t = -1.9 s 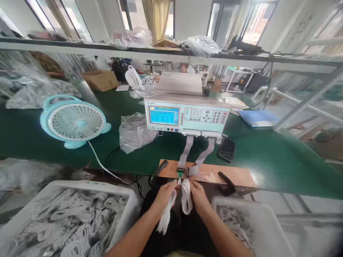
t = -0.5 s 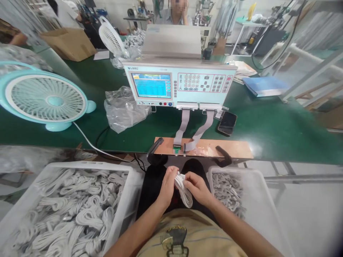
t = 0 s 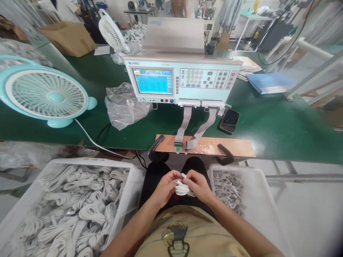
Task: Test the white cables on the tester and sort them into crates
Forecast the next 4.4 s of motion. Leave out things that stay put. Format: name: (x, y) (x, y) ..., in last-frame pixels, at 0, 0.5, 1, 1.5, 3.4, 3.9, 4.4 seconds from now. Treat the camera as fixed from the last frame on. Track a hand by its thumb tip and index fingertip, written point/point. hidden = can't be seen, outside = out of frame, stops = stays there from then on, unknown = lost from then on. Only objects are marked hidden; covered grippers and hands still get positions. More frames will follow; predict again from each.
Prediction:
coiled white cable: (182, 188) (175, 192) (186, 171) (186, 169) hidden (181, 169) (180, 168)
coiled white cable: hidden hidden hidden hidden hidden (97, 200) (146, 185)
left hand: (181, 181)/(181, 176) (177, 173)/(177, 174) (182, 166)/(184, 164) (181, 162)/(182, 163) (87, 203)/(84, 196) (95, 201)/(98, 193) (149, 171)/(152, 171)
right hand: (184, 180)/(187, 184) (180, 189)/(174, 187) (185, 160)/(183, 164) (185, 156)/(184, 161) unknown

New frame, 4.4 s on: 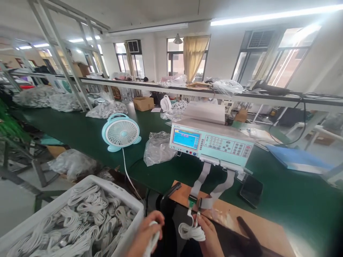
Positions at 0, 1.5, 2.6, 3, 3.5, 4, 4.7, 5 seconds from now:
coiled white cable: (192, 232) outside hidden hidden hidden hidden hidden hidden
coiled white cable: (153, 239) (176, 256) outside outside outside (194, 239) (195, 233) (193, 228)
left hand: (161, 220)/(162, 222) (185, 218)/(190, 224) (184, 248)/outside (178, 233)/(178, 250) (179, 229)/(176, 247) (195, 228)/(192, 232) (192, 222)/(190, 232) (191, 214)/(190, 224)
right hand: (199, 217)/(195, 217) outside outside outside/(182, 256) outside (199, 226)/(196, 226) (199, 214)/(195, 217) (199, 213)/(195, 218)

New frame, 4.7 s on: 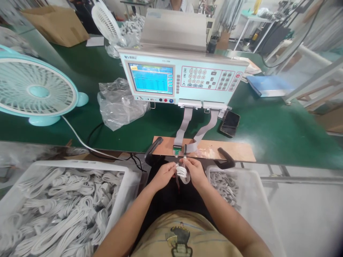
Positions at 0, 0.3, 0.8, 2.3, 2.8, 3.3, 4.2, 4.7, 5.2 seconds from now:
coiled white cable: hidden hidden hidden (166, 186) (175, 177) (172, 182) (179, 192) (173, 192) (188, 180)
left hand: (179, 167)/(178, 174) (177, 162)/(177, 169) (177, 161)/(179, 166) (178, 155)/(179, 163) (179, 163)/(178, 171) (167, 160)/(177, 166) (184, 180)/(184, 181) (177, 174)/(176, 180) (183, 175)/(186, 173)
right hand: (184, 159)/(181, 162) (184, 159)/(181, 162) (184, 159)/(180, 161) (183, 160)/(179, 161) (183, 161)/(182, 166) (221, 181)/(226, 183) (183, 182)/(182, 184) (178, 191)/(173, 189) (189, 168)/(189, 173)

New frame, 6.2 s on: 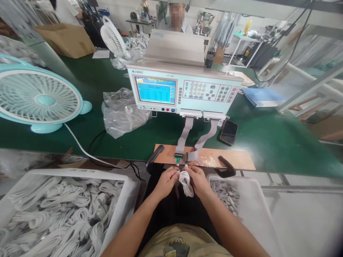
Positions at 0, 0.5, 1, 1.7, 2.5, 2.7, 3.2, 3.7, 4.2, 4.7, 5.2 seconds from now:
coiled white cable: hidden hidden hidden hidden hidden hidden hidden outside (170, 191) (178, 199) (186, 207)
left hand: (179, 173)/(181, 179) (179, 169)/(181, 177) (178, 168)/(181, 176) (179, 168)/(182, 175) (178, 168)/(182, 173) (179, 168)/(181, 175) (94, 202)/(92, 200) (24, 245)/(28, 231) (179, 165)/(181, 173) (177, 179)/(179, 181) (179, 186)/(182, 187)
right hand: (186, 168)/(185, 171) (186, 168)/(184, 169) (186, 168)/(183, 168) (186, 169)/(183, 167) (186, 169)/(183, 169) (186, 168)/(184, 170) (185, 170)/(185, 168) (184, 169)/(184, 168) (186, 167)/(184, 170) (215, 190)/(215, 191) (188, 199)/(185, 202)

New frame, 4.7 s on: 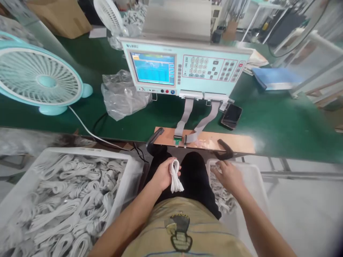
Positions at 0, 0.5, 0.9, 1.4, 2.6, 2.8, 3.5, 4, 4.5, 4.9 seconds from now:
coiled white cable: (175, 176) (182, 183) (180, 167) (183, 162) stops
coiled white cable: hidden hidden hidden hidden hidden hidden hidden hidden (109, 182) (169, 171)
left hand: (175, 159)/(176, 161) (176, 165)/(180, 166) (183, 162)/(181, 163) (175, 163)/(179, 158) (177, 151)/(176, 158) (177, 151)/(174, 159) (177, 150)/(177, 158) (86, 204)/(87, 195) (106, 167)/(110, 164) (179, 146)/(180, 153)
right hand: (211, 170)/(211, 171) (184, 175)/(181, 178) (183, 155)/(181, 158) (184, 152)/(183, 155) (184, 149)/(181, 151) (184, 149)/(181, 151) (184, 150)/(182, 151) (183, 151)/(185, 149) (183, 150)/(181, 151) (184, 149)/(182, 152)

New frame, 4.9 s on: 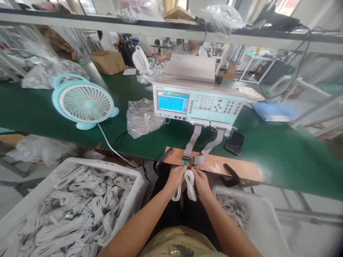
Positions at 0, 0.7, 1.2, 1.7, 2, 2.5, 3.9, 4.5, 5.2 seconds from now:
coiled white cable: (177, 191) (185, 200) (191, 193) (190, 185) (190, 184) (193, 184) (189, 183) (189, 183) (200, 196)
coiled white cable: hidden hidden hidden hidden hidden hidden hidden (105, 180) (181, 198)
left hand: (188, 166)/(188, 174) (188, 180)/(188, 186) (189, 179)/(188, 179) (188, 176)/(187, 180) (184, 176)/(187, 179) (186, 174)/(184, 181) unknown
right hand: (192, 169)/(190, 173) (214, 199)/(212, 199) (193, 181)/(191, 186) (193, 174)/(192, 177) (193, 173)/(193, 177) (193, 171)/(192, 174) (192, 172)/(191, 175) (193, 169)/(190, 172) (201, 181)/(203, 188)

